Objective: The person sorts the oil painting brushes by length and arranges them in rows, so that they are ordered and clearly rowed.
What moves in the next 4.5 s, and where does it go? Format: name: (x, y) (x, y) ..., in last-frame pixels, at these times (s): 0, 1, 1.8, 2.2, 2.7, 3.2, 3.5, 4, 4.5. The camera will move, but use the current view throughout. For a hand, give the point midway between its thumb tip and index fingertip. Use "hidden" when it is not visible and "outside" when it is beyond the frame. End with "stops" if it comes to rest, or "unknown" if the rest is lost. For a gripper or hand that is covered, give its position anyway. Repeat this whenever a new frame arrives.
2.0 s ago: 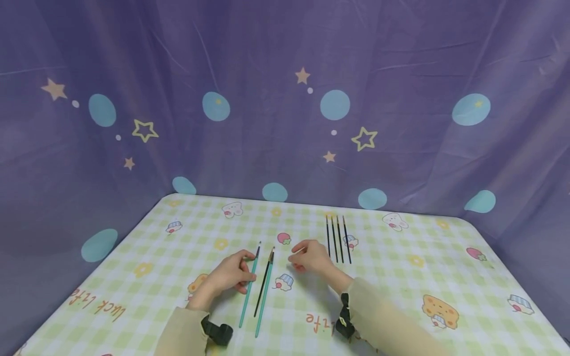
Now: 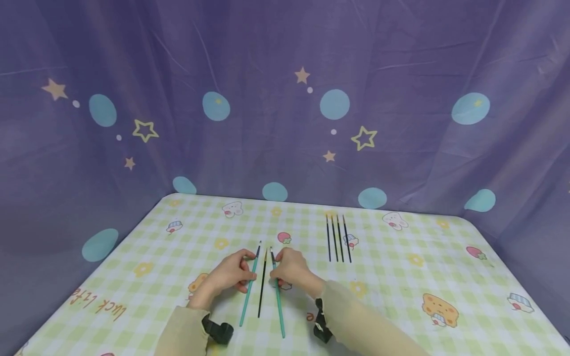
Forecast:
long teal paintbrush: (278, 294) (298, 295) (326, 301) (332, 309) (335, 315) (334, 317) stops
right hand: (267, 269) (289, 267) (317, 272) (323, 280) (326, 287) (326, 289) (326, 290) (326, 291) (325, 284)

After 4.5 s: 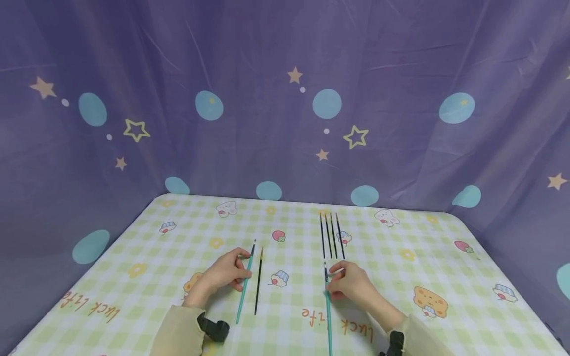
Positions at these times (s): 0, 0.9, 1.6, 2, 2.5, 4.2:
short black paintbrush: (258, 281) (258, 281) (259, 281) (261, 281) (262, 281) (334, 240)
right hand: (320, 280) (275, 265) (252, 274) (254, 276) (255, 275) (327, 233)

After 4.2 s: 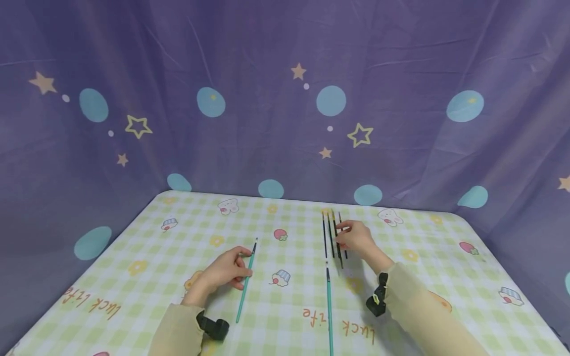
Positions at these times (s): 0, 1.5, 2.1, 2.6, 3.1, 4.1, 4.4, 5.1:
short black paintbrush: (337, 239) (351, 234) stops
long teal paintbrush: (247, 280) (247, 280) (247, 280) (246, 282) (243, 282) (293, 291) (309, 300) (320, 310)
right hand: (329, 233) (343, 231) stops

